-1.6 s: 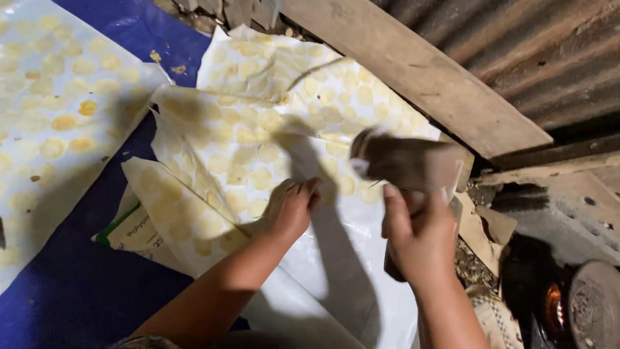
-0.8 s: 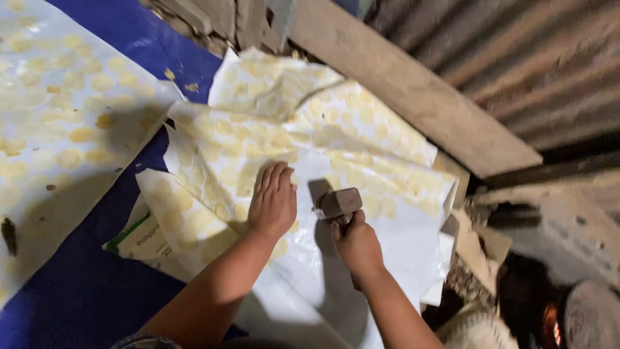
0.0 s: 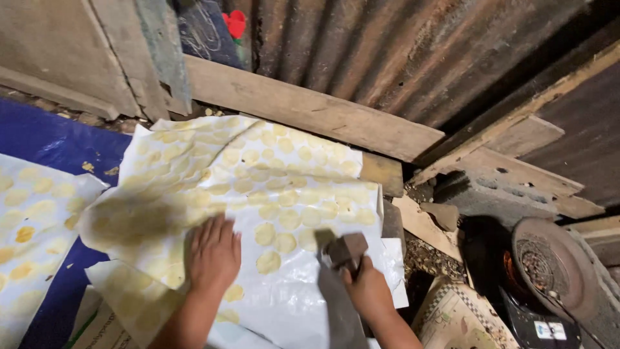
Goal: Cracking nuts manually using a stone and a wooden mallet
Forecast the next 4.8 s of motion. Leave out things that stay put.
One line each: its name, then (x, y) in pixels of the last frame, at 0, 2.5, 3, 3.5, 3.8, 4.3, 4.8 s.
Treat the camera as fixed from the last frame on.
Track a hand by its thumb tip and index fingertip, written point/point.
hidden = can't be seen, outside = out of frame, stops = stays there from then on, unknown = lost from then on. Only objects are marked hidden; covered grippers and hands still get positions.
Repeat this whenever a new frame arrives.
wooden mallet: (349, 259) (289, 216) stops
long-handled wire skimmer: (552, 294) (548, 306) (533, 315) stops
handful of nuts: hidden (515, 278) (526, 286) (538, 296) (487, 346) hidden hidden
right hand: (345, 274)/(358, 267) (538, 300)/(537, 301) (497, 267)/(501, 267) (545, 288)/(540, 280) (508, 343)/(503, 333) outside outside

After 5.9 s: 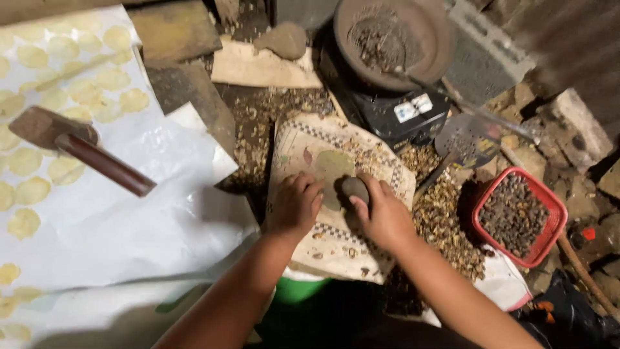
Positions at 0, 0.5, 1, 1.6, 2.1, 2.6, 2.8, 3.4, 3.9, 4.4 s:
round dark stone: (355, 190) (350, 187) (351, 191) (348, 183) (344, 188) (328, 195) (343, 188) (335, 178) (327, 175) (331, 173)
left hand: (319, 196)/(321, 184) (321, 192)/(321, 181) (329, 199)/(327, 191) (316, 195)/(314, 185) (313, 194)/(313, 187) (318, 204)/(316, 184) (312, 197)/(312, 189) (317, 186)/(315, 171) (311, 183)/(311, 177) (305, 192)/(307, 183)
right hand: (350, 200)/(355, 178) (348, 195)/(354, 175) (352, 208)/(355, 183) (345, 193)/(353, 175) (343, 201)/(351, 180) (335, 210)/(337, 186) (343, 198)/(349, 176) (333, 191)/(337, 169) (330, 191)/(334, 172) (330, 183)/(334, 162)

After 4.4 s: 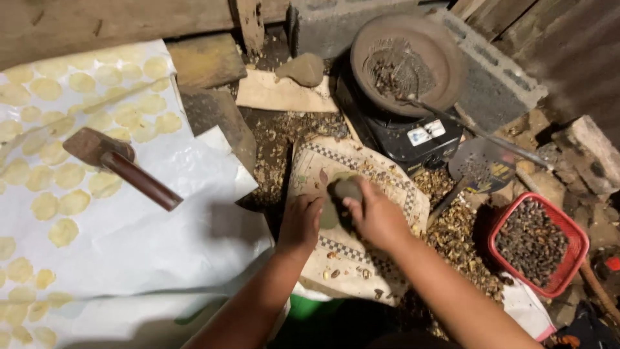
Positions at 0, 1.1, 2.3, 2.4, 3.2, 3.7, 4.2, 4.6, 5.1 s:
round dark stone: (348, 190) (350, 194) (336, 193) (337, 196) (339, 180) (341, 189) (394, 204) (400, 199) (400, 199)
handful of nuts: hidden hidden hidden hidden hidden hidden (356, 222) (356, 222) (349, 203)
left hand: (322, 208)/(324, 200) (321, 199)/(322, 195) (324, 199)/(323, 192) (323, 196)/(327, 187) (323, 196)/(322, 177) (328, 205)/(332, 183) (324, 284)/(329, 272) (330, 239)/(324, 239) (338, 213)/(336, 209)
right hand: (347, 199)/(351, 179) (348, 202)/(356, 185) (338, 206)/(346, 188) (339, 211)/(346, 191) (342, 196)/(345, 175) (343, 200)/(350, 182) (386, 227)/(384, 217) (368, 228)/(368, 223) (363, 235)/(361, 228)

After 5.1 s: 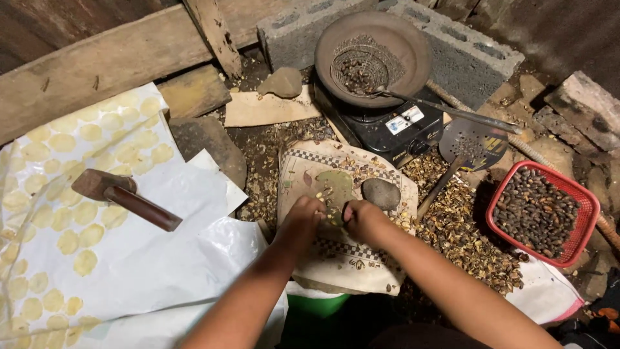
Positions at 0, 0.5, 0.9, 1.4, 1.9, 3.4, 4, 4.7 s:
wooden mallet: (120, 196) (120, 196) (120, 196) (120, 196) (120, 196) (121, 175) (153, 129) (170, 166)
handful of nuts: (324, 201) (318, 202) (306, 237) (286, 228) (294, 226) hidden (118, 225) (118, 225)
left hand: (324, 213)/(322, 210) (313, 227)/(312, 221) (308, 217)/(313, 224) (287, 206)/(287, 210) (298, 202)/(298, 207) (98, 204)/(93, 194) (172, 176)/(173, 178) (149, 188)/(152, 186)
right hand: (350, 230)/(348, 224) (341, 230)/(341, 225) (321, 202)/(316, 198) (329, 194)/(328, 192) (335, 212)/(332, 205) (128, 192)/(140, 180) (156, 153)/(170, 137) (168, 180)/(190, 166)

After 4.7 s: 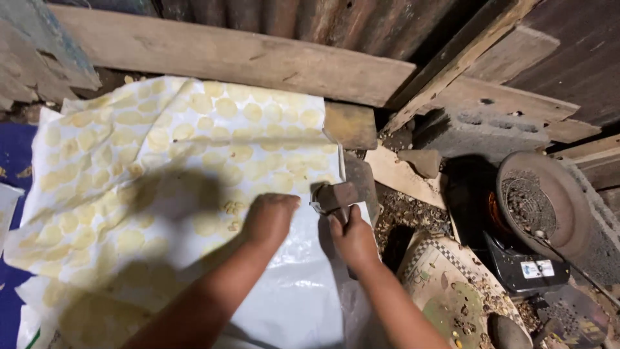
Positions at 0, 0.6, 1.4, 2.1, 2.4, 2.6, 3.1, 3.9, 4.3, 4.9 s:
wooden mallet: (340, 206) (337, 211) (337, 204) (328, 198) (319, 216) (366, 193) (326, 215) (317, 213) (302, 235) (306, 230)
left hand: (298, 206)/(299, 204) (262, 211)/(258, 196) (297, 212)/(301, 204) (240, 208)/(241, 199) (268, 214)/(272, 209) (301, 210)/(304, 203) (255, 228)/(248, 208) (270, 232)/(269, 229) (262, 232)/(260, 218) (217, 260)/(215, 241)
right hand: (332, 218)/(349, 212) (330, 220)/(346, 213) (328, 216)/(345, 214) (324, 212)/(340, 210) (317, 228)/(332, 225) (348, 211)/(363, 218) (323, 229)/(340, 225) (316, 225)/(329, 226) (304, 248)/(316, 249) (303, 244)/(322, 236)

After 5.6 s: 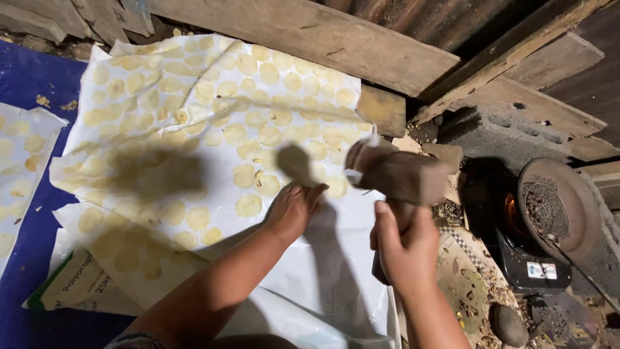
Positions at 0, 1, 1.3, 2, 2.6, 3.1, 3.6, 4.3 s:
wooden mallet: (397, 186) (335, 199) (377, 195) (308, 202) (305, 213) (314, 207) (302, 212) (297, 208)
left hand: (316, 203)/(322, 187) (274, 196)/(276, 191) (285, 202)/(282, 198) (251, 192)/(259, 184) (251, 190)/(237, 165) (253, 189)/(234, 165) (236, 189)/(238, 173) (313, 270)/(324, 276)
right hand: (376, 209)/(387, 217) (324, 211)/(340, 207) (352, 220)/(344, 220) (300, 217)/(317, 214) (299, 226)/(317, 219) (308, 224)/(325, 219) (334, 255)/(342, 246) (425, 289)/(426, 287)

